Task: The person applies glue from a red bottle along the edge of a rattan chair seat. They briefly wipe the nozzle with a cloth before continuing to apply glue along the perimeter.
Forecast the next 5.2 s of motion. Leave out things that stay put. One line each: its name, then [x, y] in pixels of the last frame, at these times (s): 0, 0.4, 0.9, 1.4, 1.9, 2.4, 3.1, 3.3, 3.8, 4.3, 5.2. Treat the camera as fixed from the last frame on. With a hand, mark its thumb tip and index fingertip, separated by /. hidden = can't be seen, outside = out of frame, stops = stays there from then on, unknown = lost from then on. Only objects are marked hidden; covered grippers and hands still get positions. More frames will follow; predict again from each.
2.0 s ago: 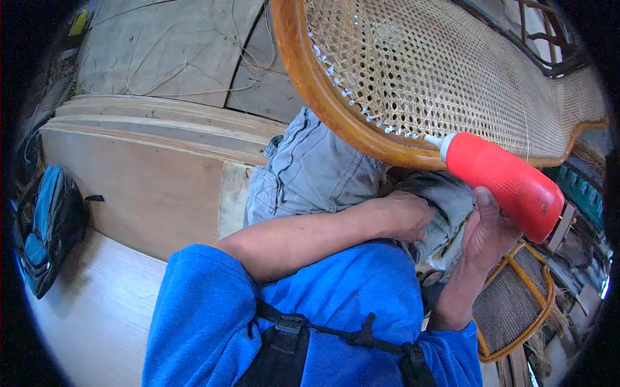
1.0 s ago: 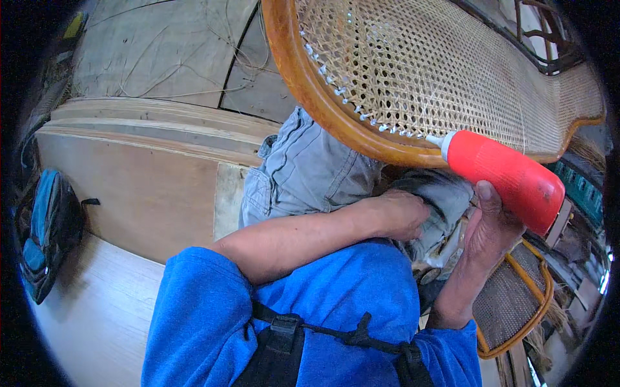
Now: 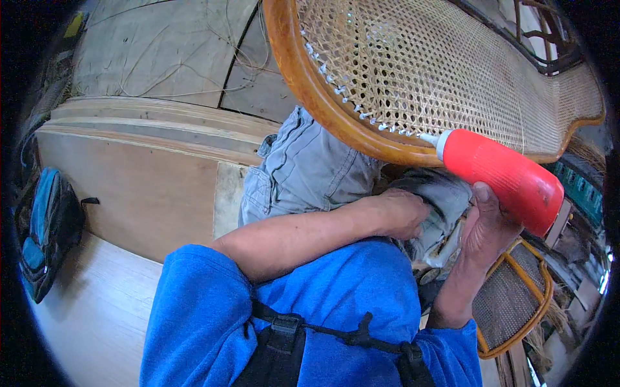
red glue bottle: [499, 176] [490, 170] [533, 181] [506, 160] [496, 153] [513, 157] [508, 169] [516, 164] [503, 162] [515, 167] [520, 166]
left hand: [415, 233]/[415, 217] [414, 233]/[412, 218] [419, 214]/[424, 202] [423, 162]/[436, 144] [427, 163]/[440, 146] [426, 159]/[439, 144] [425, 161]/[438, 147] [424, 161]/[437, 149] [426, 162]/[439, 149] [423, 161]/[435, 149] [423, 160]/[434, 147]
right hand: [476, 185]/[515, 166] [455, 176]/[480, 162] [510, 177]/[529, 164] [478, 164]/[494, 147] [464, 158]/[481, 142] [489, 155]/[508, 142] [473, 164]/[503, 151] [490, 163]/[510, 149] [476, 162]/[488, 150] [489, 165]/[509, 152] [495, 162]/[508, 154]

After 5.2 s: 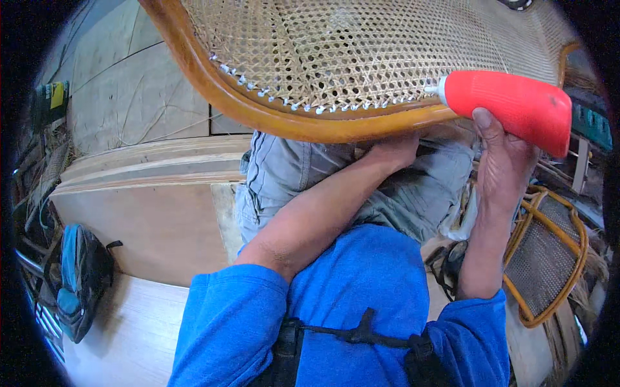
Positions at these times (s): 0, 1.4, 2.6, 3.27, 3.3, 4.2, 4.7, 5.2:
red glue bottle: [507, 106] [492, 108] [496, 104] [503, 108] [503, 108] [511, 112] [500, 101] [508, 109]
right hand: [475, 110]/[490, 98] [463, 115]/[472, 103] [466, 108]/[477, 95] [475, 111]/[486, 100] [474, 111]/[485, 100] [483, 114]/[506, 96] [472, 105]/[484, 93] [481, 112]/[501, 94]

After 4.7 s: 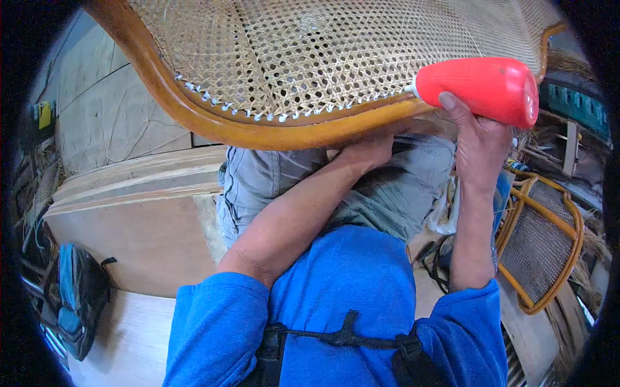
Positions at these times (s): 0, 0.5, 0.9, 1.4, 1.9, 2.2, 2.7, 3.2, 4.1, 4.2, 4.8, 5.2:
red glue bottle: [476, 89] [486, 97] [481, 89] [492, 92] [493, 91] [499, 93] [494, 90] [505, 92] [515, 96] [510, 92] [492, 89] [526, 91]
right hand: [445, 96]/[458, 82] [457, 103]/[477, 82] [452, 94]/[463, 86] [470, 93]/[486, 77] [467, 91]/[479, 80] [479, 94]/[493, 79] [468, 92]/[479, 83] [487, 93]/[502, 78] [486, 95]/[503, 84] [487, 92]/[497, 82] [465, 95]/[474, 84] [498, 90]/[513, 80]

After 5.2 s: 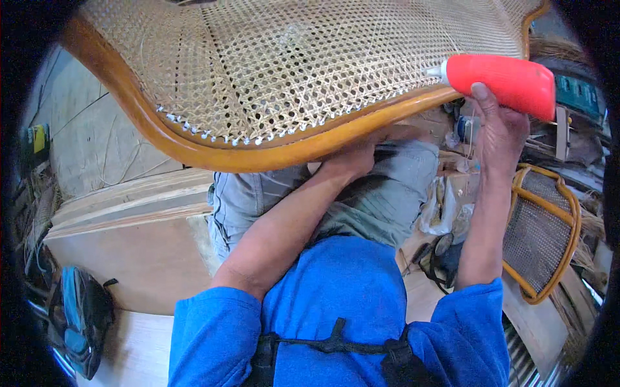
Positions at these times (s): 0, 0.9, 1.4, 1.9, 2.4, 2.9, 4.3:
red glue bottle: [500, 83] [470, 74] [483, 83] [474, 71] [485, 76] [473, 75] [491, 79]
right hand: [471, 86]/[486, 74] [442, 90]/[449, 81] [460, 89]/[467, 80] [451, 83]/[456, 76] [465, 82]/[474, 69] [449, 86]/[455, 78] [464, 83]/[472, 75]

